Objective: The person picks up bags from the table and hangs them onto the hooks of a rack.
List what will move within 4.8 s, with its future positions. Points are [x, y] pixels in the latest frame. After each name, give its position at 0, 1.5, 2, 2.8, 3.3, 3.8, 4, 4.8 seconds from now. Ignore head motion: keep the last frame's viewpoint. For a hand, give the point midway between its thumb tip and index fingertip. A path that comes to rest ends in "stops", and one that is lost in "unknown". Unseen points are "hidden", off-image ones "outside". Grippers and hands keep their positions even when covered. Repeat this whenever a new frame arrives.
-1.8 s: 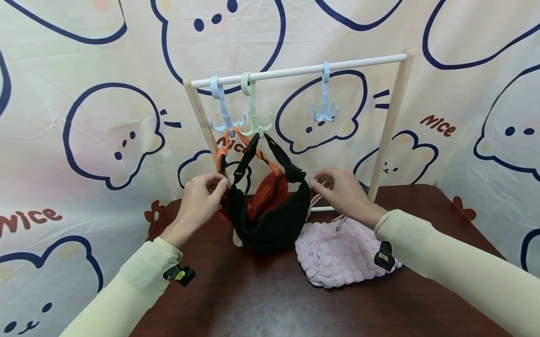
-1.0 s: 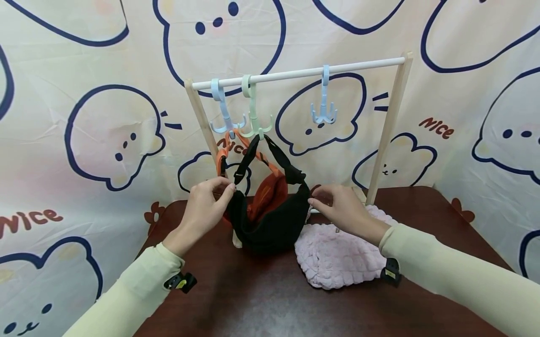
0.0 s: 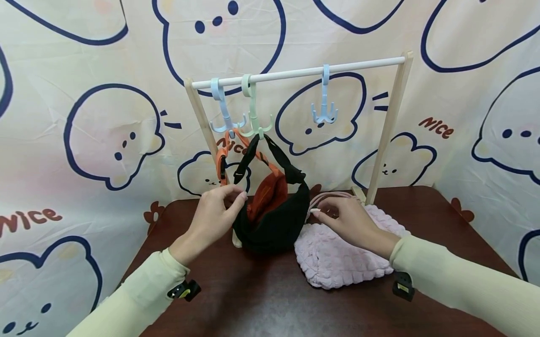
left hand: [241, 196] [267, 225] [276, 232] [292, 233] [300, 234] [298, 230] [297, 227] [301, 221]
right hand: [309, 212] [330, 226] [342, 228] [354, 220] [356, 219] [356, 215] [357, 213] [360, 210]

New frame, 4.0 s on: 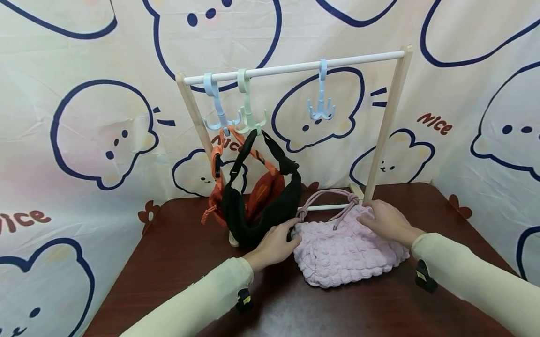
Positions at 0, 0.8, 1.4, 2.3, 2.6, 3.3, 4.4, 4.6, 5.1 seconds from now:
pink quilted handbag: [348, 247] [348, 247] [348, 250] [350, 264] [351, 272] [351, 279] [351, 295] stops
left hand: [295, 226] [298, 220] [299, 221] [296, 223] [295, 225] [300, 228] [299, 253] stops
right hand: [355, 211] [358, 208] [360, 209] [365, 224] [367, 231] [357, 223] [361, 247] stops

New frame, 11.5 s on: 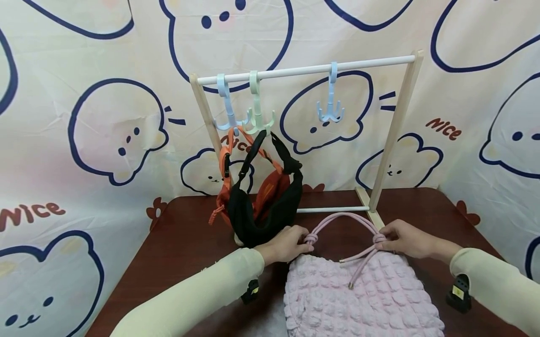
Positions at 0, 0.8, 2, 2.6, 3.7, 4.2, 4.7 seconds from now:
pink quilted handbag: [359, 294] [356, 291] [354, 286] [354, 282] [354, 277] [354, 275] [353, 271]
left hand: [306, 247] [305, 239] [305, 233] [305, 228] [305, 222] stops
right hand: [371, 247] [368, 241] [367, 234] [366, 228] [366, 220] [366, 218] [365, 214]

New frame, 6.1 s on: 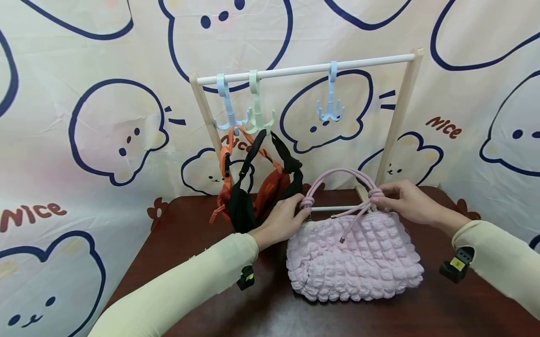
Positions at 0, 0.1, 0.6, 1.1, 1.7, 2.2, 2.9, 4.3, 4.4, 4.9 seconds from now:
pink quilted handbag: [353, 255] [353, 254] [351, 248] [349, 237] [345, 231] [343, 228] [339, 220] [328, 205] [327, 203] [325, 201]
left hand: [305, 206] [304, 205] [303, 202] [302, 197] [301, 193] [298, 188] [294, 180] [288, 157] [287, 156] [286, 149]
right hand: [366, 201] [365, 200] [365, 197] [367, 189] [367, 185] [365, 179] [361, 171] [351, 151] [350, 149] [346, 143]

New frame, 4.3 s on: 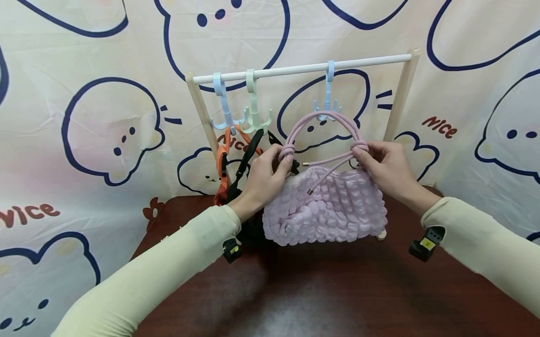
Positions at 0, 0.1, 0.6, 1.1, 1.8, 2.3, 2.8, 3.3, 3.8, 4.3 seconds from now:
left hand: [285, 157] [284, 156] [283, 149] [284, 146] [285, 146] [286, 150] [287, 153] [289, 154] [289, 156] [289, 159]
right hand: [348, 151] [347, 149] [343, 143] [341, 141] [340, 143] [340, 148] [342, 152] [344, 153] [343, 155] [344, 157]

